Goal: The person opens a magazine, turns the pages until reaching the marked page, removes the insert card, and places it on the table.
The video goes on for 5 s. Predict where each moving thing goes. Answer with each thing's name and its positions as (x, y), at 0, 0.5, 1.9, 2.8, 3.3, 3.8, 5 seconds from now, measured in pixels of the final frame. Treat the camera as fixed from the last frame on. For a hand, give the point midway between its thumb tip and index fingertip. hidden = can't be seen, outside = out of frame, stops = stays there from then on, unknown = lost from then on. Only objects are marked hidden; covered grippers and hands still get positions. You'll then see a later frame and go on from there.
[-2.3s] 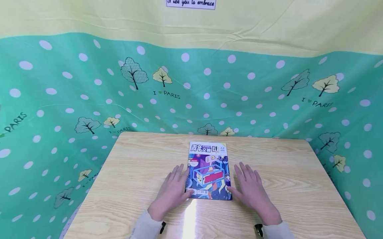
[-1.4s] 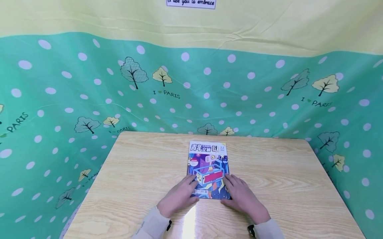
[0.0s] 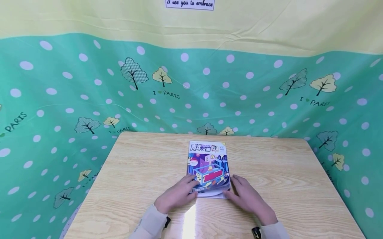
colorful magazine: (208, 169) (208, 169) (203, 169) (188, 168) stops
left hand: (196, 190) (197, 191) (174, 169) (140, 183) (139, 187) (138, 185) (179, 171)
right hand: (226, 184) (219, 178) (209, 174) (218, 183) (219, 189) (218, 189) (214, 176)

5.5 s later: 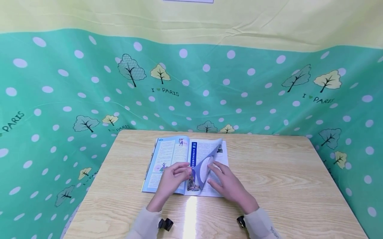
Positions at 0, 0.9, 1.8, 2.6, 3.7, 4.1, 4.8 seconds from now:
left hand: (188, 169) (172, 169) (136, 182) (137, 186) (161, 172) (177, 170) (186, 169)
right hand: (207, 174) (210, 178) (218, 188) (220, 186) (217, 176) (210, 174) (200, 175)

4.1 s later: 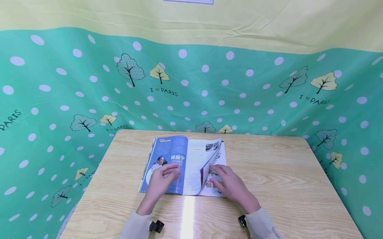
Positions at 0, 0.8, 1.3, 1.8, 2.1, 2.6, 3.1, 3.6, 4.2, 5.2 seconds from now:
left hand: (176, 169) (185, 169) (175, 169) (147, 176) (142, 179) (138, 182) (135, 184) (136, 181) (158, 174) (184, 173)
right hand: (209, 174) (198, 174) (204, 175) (209, 183) (211, 186) (213, 188) (214, 189) (215, 187) (223, 173) (200, 173)

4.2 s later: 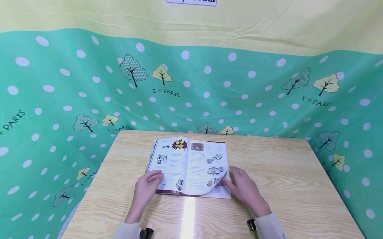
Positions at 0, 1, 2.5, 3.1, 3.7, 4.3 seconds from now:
left hand: (159, 175) (186, 174) (144, 177) (138, 181) (139, 178) (155, 175)
right hand: (224, 174) (202, 174) (208, 190) (209, 188) (219, 175) (219, 174)

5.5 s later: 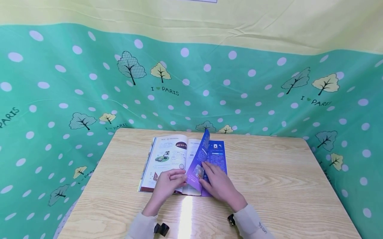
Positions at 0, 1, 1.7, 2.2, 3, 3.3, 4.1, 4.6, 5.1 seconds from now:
left hand: (183, 176) (145, 178) (137, 183) (137, 181) (148, 174) (153, 172) (174, 170) (180, 174) (169, 173)
right hand: (198, 172) (205, 187) (207, 188) (216, 177) (216, 173) (212, 171) (198, 168) (195, 168) (199, 171)

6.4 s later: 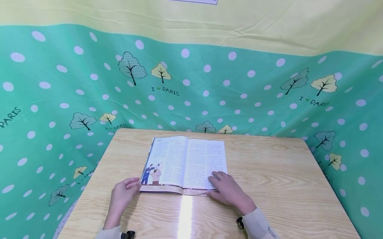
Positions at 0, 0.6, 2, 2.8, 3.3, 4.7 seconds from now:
left hand: (135, 183) (138, 178) (180, 179) (164, 179) (141, 181) (141, 178)
right hand: (206, 186) (219, 171) (198, 172) (201, 175) (202, 186) (219, 171)

